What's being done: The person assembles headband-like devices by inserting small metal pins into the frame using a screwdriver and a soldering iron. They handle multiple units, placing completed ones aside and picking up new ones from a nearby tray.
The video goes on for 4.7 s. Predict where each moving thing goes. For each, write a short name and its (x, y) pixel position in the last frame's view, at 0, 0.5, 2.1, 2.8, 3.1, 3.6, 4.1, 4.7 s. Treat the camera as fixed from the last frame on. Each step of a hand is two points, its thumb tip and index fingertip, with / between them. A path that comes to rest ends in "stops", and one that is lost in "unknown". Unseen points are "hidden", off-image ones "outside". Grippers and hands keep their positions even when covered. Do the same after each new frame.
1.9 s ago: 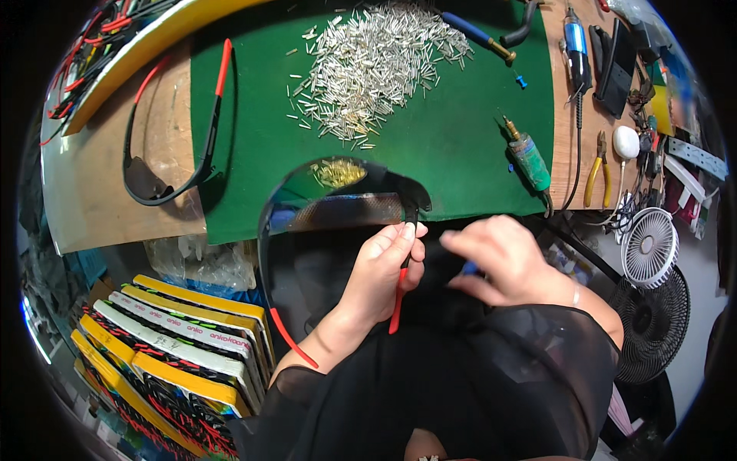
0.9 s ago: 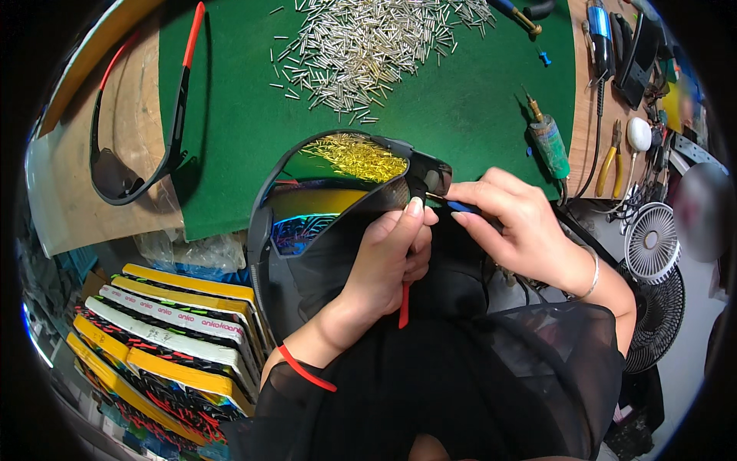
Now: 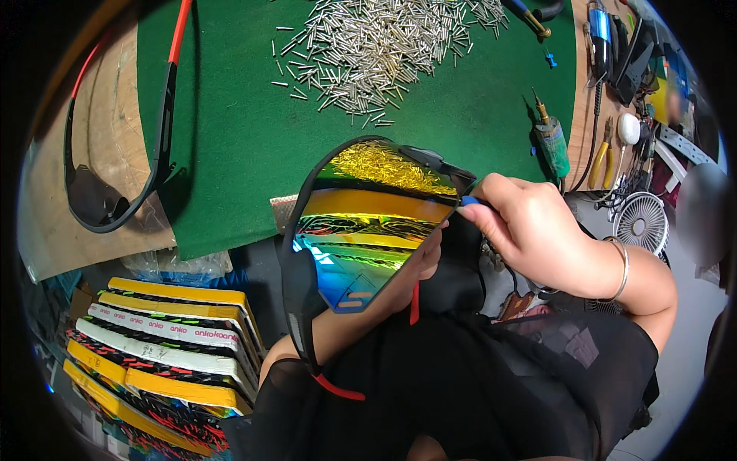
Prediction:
black mirrored sunglasses with red tips: (368, 213) (354, 213) (346, 191) (357, 177) stops
right hand: (470, 211)/(492, 207) (470, 210)/(483, 206) (469, 217)/(491, 206) (475, 216)/(489, 189) (473, 218)/(493, 192) (478, 217)/(492, 192) (481, 218)/(496, 204) (474, 214)/(502, 208)

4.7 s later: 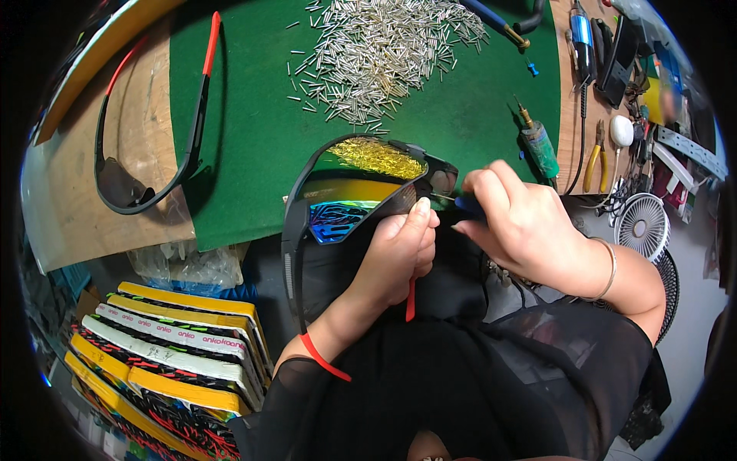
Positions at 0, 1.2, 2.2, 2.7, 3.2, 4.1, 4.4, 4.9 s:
black mirrored sunglasses with red tips: (363, 181) hidden (365, 181) (365, 180) (363, 180) (418, 231) (348, 170) (293, 204)
blue and brass screwdriver: (471, 204) (474, 206) (473, 204) (477, 207) (474, 205) (498, 197) (486, 156) (513, 58)
right hand: (467, 213)/(492, 207) (473, 215)/(491, 200) (472, 215)/(492, 203) (471, 216)/(494, 204) (480, 219)/(493, 201) (469, 214)/(471, 195) (462, 201)/(453, 160) (589, 130)/(603, 130)

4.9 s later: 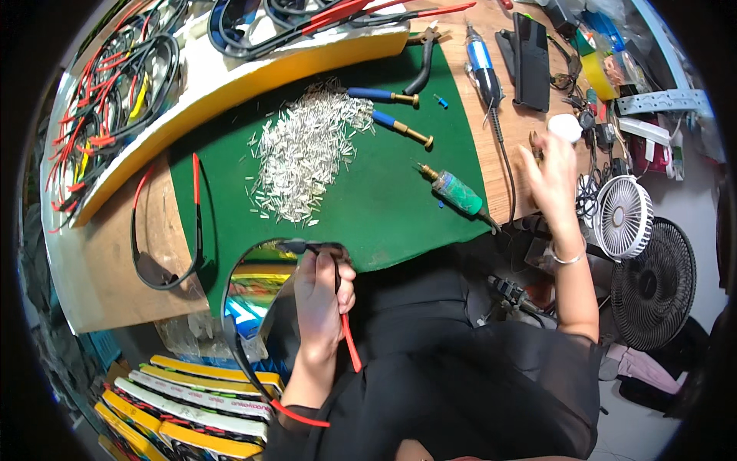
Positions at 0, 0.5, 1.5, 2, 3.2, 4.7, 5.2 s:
black mirrored sunglasses with red tips: (267, 277) (317, 301) (309, 298) (210, 279) (374, 269) (324, 264) (320, 262)
yellow-handled pliers: (539, 158) (446, 281) (405, 292) (455, 295) (527, 175) stops
green-handled soldering iron: (456, 192) (456, 192) (456, 192) (456, 192) (456, 192) (401, 217) (392, 208)
left hand: (322, 251)/(336, 254) (322, 262)/(343, 264) (330, 268)/(349, 274) (272, 268)/(295, 273) (374, 288)/(386, 276) (371, 271)/(390, 290) (375, 271)/(389, 292)
right hand: (521, 152)/(537, 145) (444, 301)/(438, 262) (404, 309)/(395, 282) (455, 313)/(453, 288) (391, 261)/(386, 250) (390, 226)/(384, 202) (391, 226)/(373, 184)

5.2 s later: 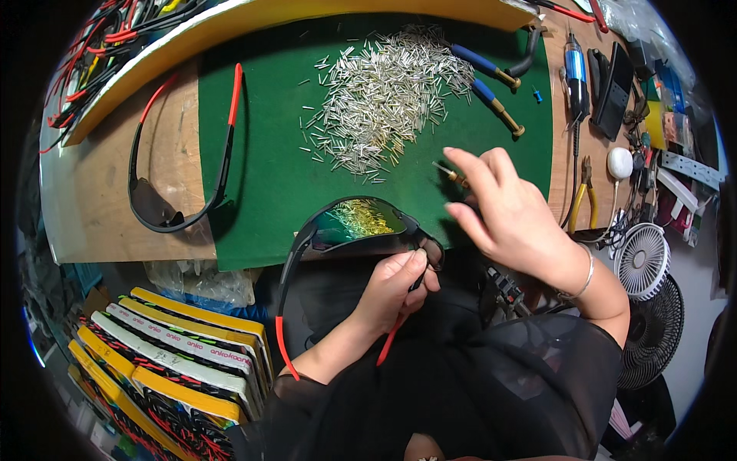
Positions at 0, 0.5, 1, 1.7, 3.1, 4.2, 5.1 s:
black mirrored sunglasses with red tips: (359, 227) (358, 232) (359, 231) (353, 224) (355, 230) (361, 215) (372, 213)
green-handled soldering iron: (470, 190) (449, 181) (449, 177) (449, 171) (511, 184) hidden (476, 271)
right hand: (459, 208)/(454, 157) (436, 199)/(415, 164) (436, 196)/(415, 158) (432, 191)/(411, 158) (489, 201)/(479, 168) (483, 196)/(462, 164) (474, 279)/(452, 259)

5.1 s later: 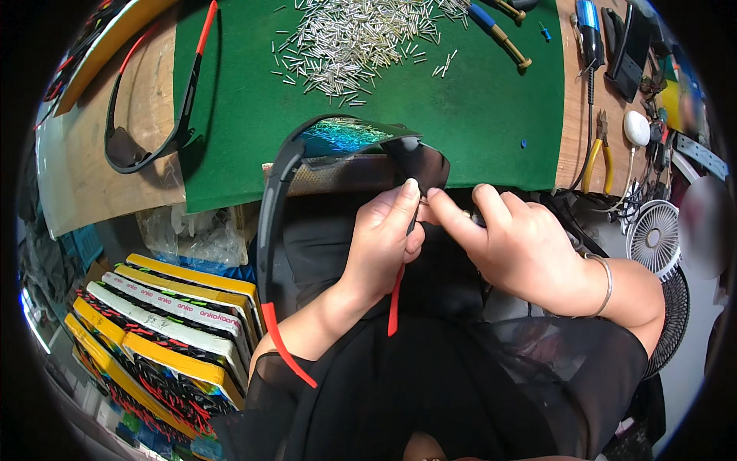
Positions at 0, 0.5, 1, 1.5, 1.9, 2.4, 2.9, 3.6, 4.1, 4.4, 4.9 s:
black mirrored sunglasses with red tips: (355, 148) (363, 148) (369, 150) (375, 148) (336, 147) (355, 154) (370, 126) (331, 146) (335, 149) (335, 153) (342, 173)
blue and brass screwdriver: (497, 32) (497, 32) (497, 32) (497, 32) (497, 32) (497, 32) (497, 32) (511, 28) (446, 182) (440, 181) (438, 190)
green-handled soldering iron: (477, 218) (478, 215) (486, 210) (495, 204) (502, 200) (543, 123) stops
left hand: (409, 184)/(434, 212) (409, 182)/(434, 215) (410, 181)/(432, 213) (407, 182)/(426, 218) (404, 192)/(428, 208) (426, 213)/(437, 193) (416, 207)/(431, 197) (400, 191)/(415, 212) (402, 185)/(418, 208) (405, 186)/(418, 209) (414, 192)/(425, 222)
right hand: (473, 229)/(448, 201) (474, 225)/(453, 199) (466, 225)/(445, 192) (458, 225)/(439, 190) (506, 209)/(486, 163) (447, 208)/(445, 143) (436, 156)/(432, 139) (503, 40)/(520, 30) (480, 213)/(460, 177) (466, 207)/(451, 177) (460, 211)/(456, 187)

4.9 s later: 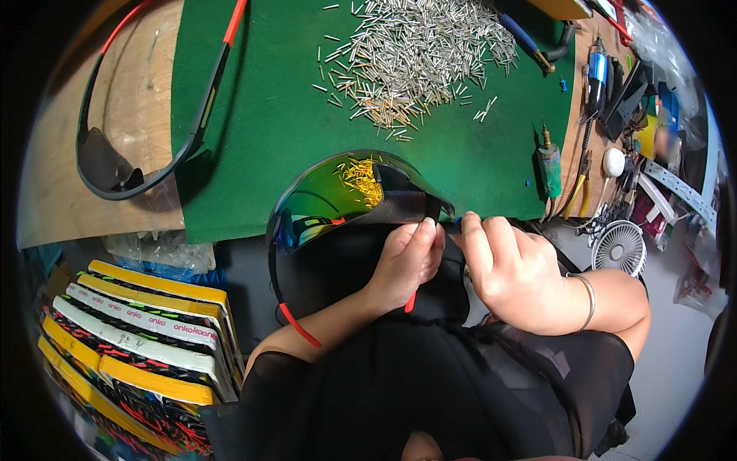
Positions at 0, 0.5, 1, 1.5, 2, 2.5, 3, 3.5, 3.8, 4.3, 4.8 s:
black mirrored sunglasses with red tips: (355, 194) (357, 193) (358, 194) (361, 216) (354, 184) (360, 208) (360, 202) (353, 181) (361, 157) (343, 164) (335, 211)
blue and brass screwdriver: (462, 224) (460, 221) (463, 221) (461, 229) (463, 227) (464, 224) (461, 221) (461, 213) (532, 183) (514, 78) (514, 78)
left hand: (428, 218)/(437, 247) (428, 213)/(440, 247) (428, 216)/(441, 247) (428, 224)/(440, 256) (427, 209)/(440, 235) (429, 220)/(440, 252) (429, 215)/(441, 247) (425, 210)/(438, 238) (427, 209)/(440, 233) (408, 205)/(421, 216) (323, 206)/(307, 163)
right hand: (480, 244)/(482, 225) (477, 244)/(476, 220) (479, 244)/(484, 228) (479, 249)/(482, 225) (474, 237)/(479, 226) (480, 242)/(489, 242) (474, 244)/(479, 236) (465, 230)/(485, 232) (528, 200)/(545, 196) (496, 149)/(512, 109) (390, 256)/(402, 255)

